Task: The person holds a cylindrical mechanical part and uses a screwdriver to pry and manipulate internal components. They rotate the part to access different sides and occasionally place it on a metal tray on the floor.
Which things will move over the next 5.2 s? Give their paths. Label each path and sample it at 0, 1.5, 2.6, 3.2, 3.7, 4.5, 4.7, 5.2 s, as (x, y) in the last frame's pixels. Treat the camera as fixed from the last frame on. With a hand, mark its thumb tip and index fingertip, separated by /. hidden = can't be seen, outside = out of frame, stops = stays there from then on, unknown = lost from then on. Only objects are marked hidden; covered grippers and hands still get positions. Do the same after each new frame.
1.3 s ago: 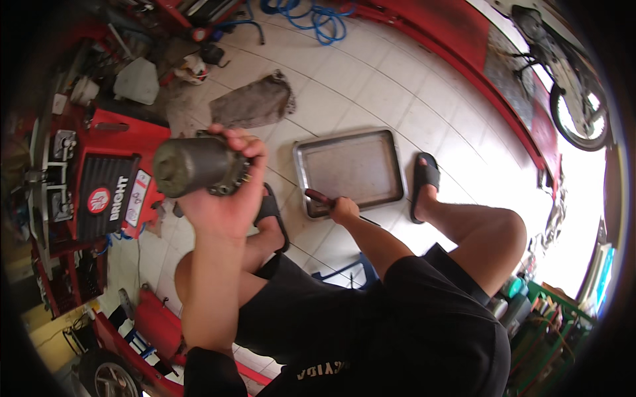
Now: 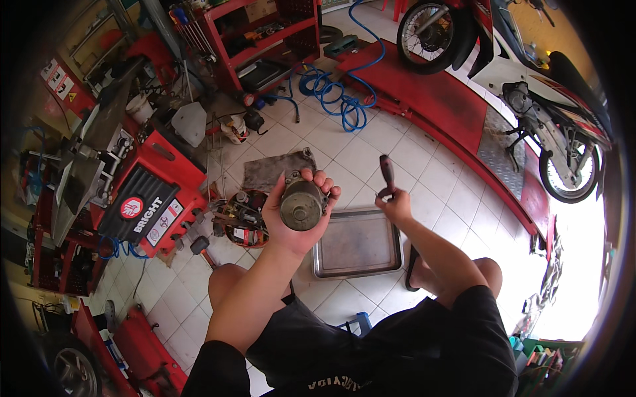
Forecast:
cylindrical metal starter motor: (302, 204) (335, 216) (328, 210) (322, 204) (321, 204) (340, 213) (346, 219) (344, 220)
long red-handled screwdriver: (391, 191) (380, 237) (430, 182) (403, 172) (448, 153) (444, 184) (438, 183) (431, 180)
left hand: (278, 174)/(301, 180) (316, 196)/(338, 199) (318, 200)/(337, 197) (307, 197)/(329, 192) (306, 194)/(328, 191) (320, 198)/(336, 195) (326, 202)/(342, 199) (326, 204)/(343, 201)
right hand: (374, 201)/(377, 199) (358, 230)/(358, 218) (395, 173)/(393, 178) (395, 172)/(386, 182) (424, 174)/(412, 165) (401, 202)/(400, 194) (392, 209)/(396, 201) (399, 206)/(397, 195)

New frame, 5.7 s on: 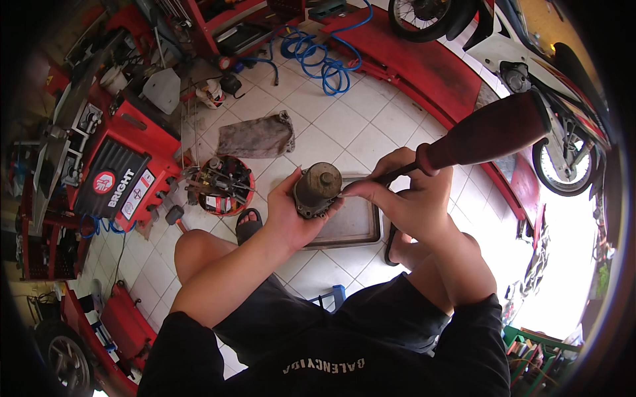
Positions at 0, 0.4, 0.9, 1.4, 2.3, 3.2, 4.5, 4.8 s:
cylindrical metal starter motor: (317, 189) (318, 189) (318, 192) (317, 192) (314, 192) (315, 194) (327, 207) (330, 208)
long red-handled screwdriver: (417, 164) (407, 166) (405, 164) (401, 158) (407, 164) (395, 169) (415, 222) (423, 224)
left hand: (296, 170)/(320, 166) (299, 172)/(323, 168) (300, 174)/(325, 171) (300, 176)/(326, 174) (299, 177)/(325, 173) (299, 176)/(326, 174) (314, 188)/(331, 187) (320, 188)/(338, 191)
right hand: (365, 183)/(370, 159) (364, 184)/(369, 178) (362, 187)/(365, 159) (362, 186)/(367, 161) (368, 199)/(369, 139) (377, 188)/(365, 178) (498, 173)/(480, 200) (511, 226)/(480, 218)

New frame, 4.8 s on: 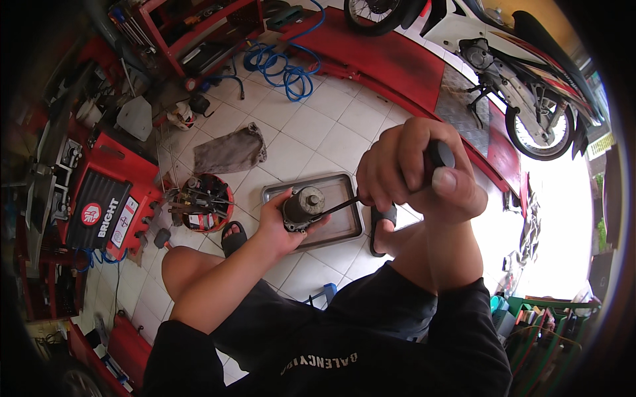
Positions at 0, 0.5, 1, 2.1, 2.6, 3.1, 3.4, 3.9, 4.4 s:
cylindrical metal starter motor: (303, 206) (307, 216) (303, 211) (305, 215) (303, 211) (305, 214) (296, 199) (284, 213) (283, 218)
long red-handled screwdriver: (360, 198) (376, 218) (369, 213) (375, 241) (376, 233) (369, 250) (468, 193) (451, 151) (438, 148)
left hand: (290, 188)/(309, 189) (296, 192)/(312, 197) (287, 189)/(306, 193) (288, 190)/(305, 196) (283, 186)/(302, 192) (290, 188)/(308, 193) (282, 177)/(305, 184) (276, 181)/(300, 195) (273, 180)/(299, 196)
right hand: (452, 184)/(423, 184) (481, 249)/(459, 237) (485, 217)/(447, 223) (476, 300)/(448, 292) (481, 289)/(451, 281) (455, 321)/(433, 305) (557, 209)/(539, 215) (510, 107)/(506, 126) (483, 99)/(479, 116)

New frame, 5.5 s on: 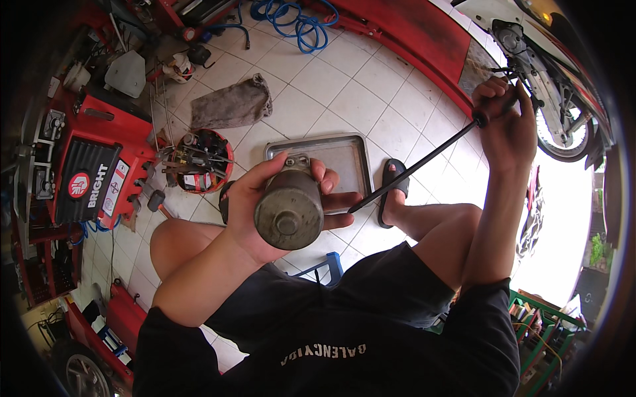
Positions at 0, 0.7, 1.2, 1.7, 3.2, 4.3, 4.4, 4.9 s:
cylindrical metal starter motor: (290, 208) (271, 142) (309, 150) (349, 78) (319, 123) (317, 116) (317, 118) (324, 112)
long red-handled screwdriver: (474, 123) (462, 108) (356, 141) (389, 85) (388, 100) (386, 111) (384, 123) (382, 102)
left hand: (278, 150)/(316, 174) (246, 123)/(270, 116) (275, 118)/(296, 125) (258, 100)/(291, 104) (297, 165)/(289, 85) (303, 157)/(288, 89) (295, 146)/(288, 101) (275, 116)/(303, 133)
right hand: (520, 87)/(513, 91) (483, 77)/(482, 97) (322, 156)/(336, 150) (385, 75)/(365, 79) (358, 126)/(338, 99) (351, 148)/(343, 92) (350, 154)/(345, 102) (359, 109)/(356, 124)

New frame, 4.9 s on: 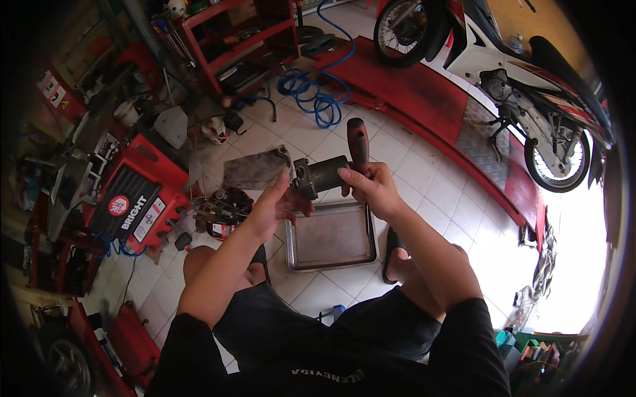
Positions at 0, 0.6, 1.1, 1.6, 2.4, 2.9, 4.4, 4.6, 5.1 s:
cylindrical metal starter motor: (321, 176) (317, 178) (338, 182) (346, 191) (330, 207) (309, 191) (298, 184) stops
long red-handled screwdriver: (361, 168) (359, 172) (373, 155) (369, 156) (355, 177) (364, 188) (369, 155) (367, 162) (356, 150)
left hand: (289, 177)/(309, 191) (308, 207)/(297, 154) (314, 211)/(320, 172) (312, 195)/(333, 180) (327, 237)/(326, 172) (317, 229)/(296, 153) (305, 225)/(276, 154) stops
right hand: (342, 173)/(345, 184) (344, 170)/(338, 182) (353, 162)/(353, 171) (350, 174)/(362, 178) (339, 201)/(342, 188) (340, 216)/(341, 182) (418, 166)/(347, 143) (378, 190)/(341, 143) (346, 162)/(340, 145)

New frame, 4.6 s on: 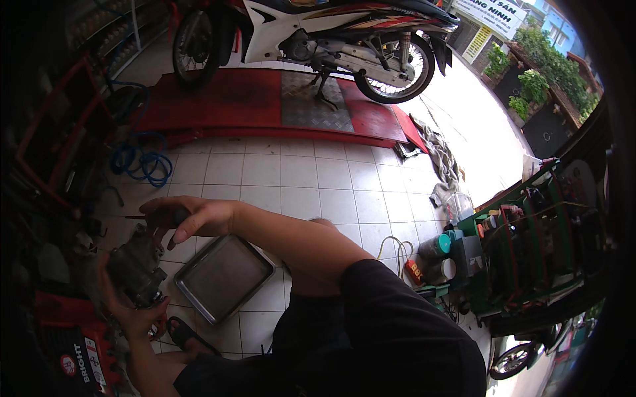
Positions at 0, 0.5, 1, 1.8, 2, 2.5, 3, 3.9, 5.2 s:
cylindrical metal starter motor: (137, 270) (141, 268) (147, 275) (156, 286) (165, 291) (159, 270) (162, 275) (176, 260) (172, 274)
long red-handled screwdriver: (167, 216) (161, 208) (181, 228) (177, 259) (188, 278) (193, 261) (189, 264) (185, 242) (184, 251)
left hand: (165, 298)/(107, 255) (168, 299)/(112, 255) (179, 304)/(120, 253) (159, 295)/(139, 284) (160, 299)/(158, 293) (175, 295)/(127, 262) (166, 285)/(140, 261) (128, 263)/(158, 256) (185, 281)/(152, 258)
right hand: (181, 239)/(144, 211) (153, 228)/(151, 210) (169, 260)/(155, 232) (188, 302)/(154, 265) (185, 312)/(145, 274) (178, 280)/(147, 255) (177, 287)/(146, 262) (162, 240)/(168, 251) (160, 249)/(168, 262)

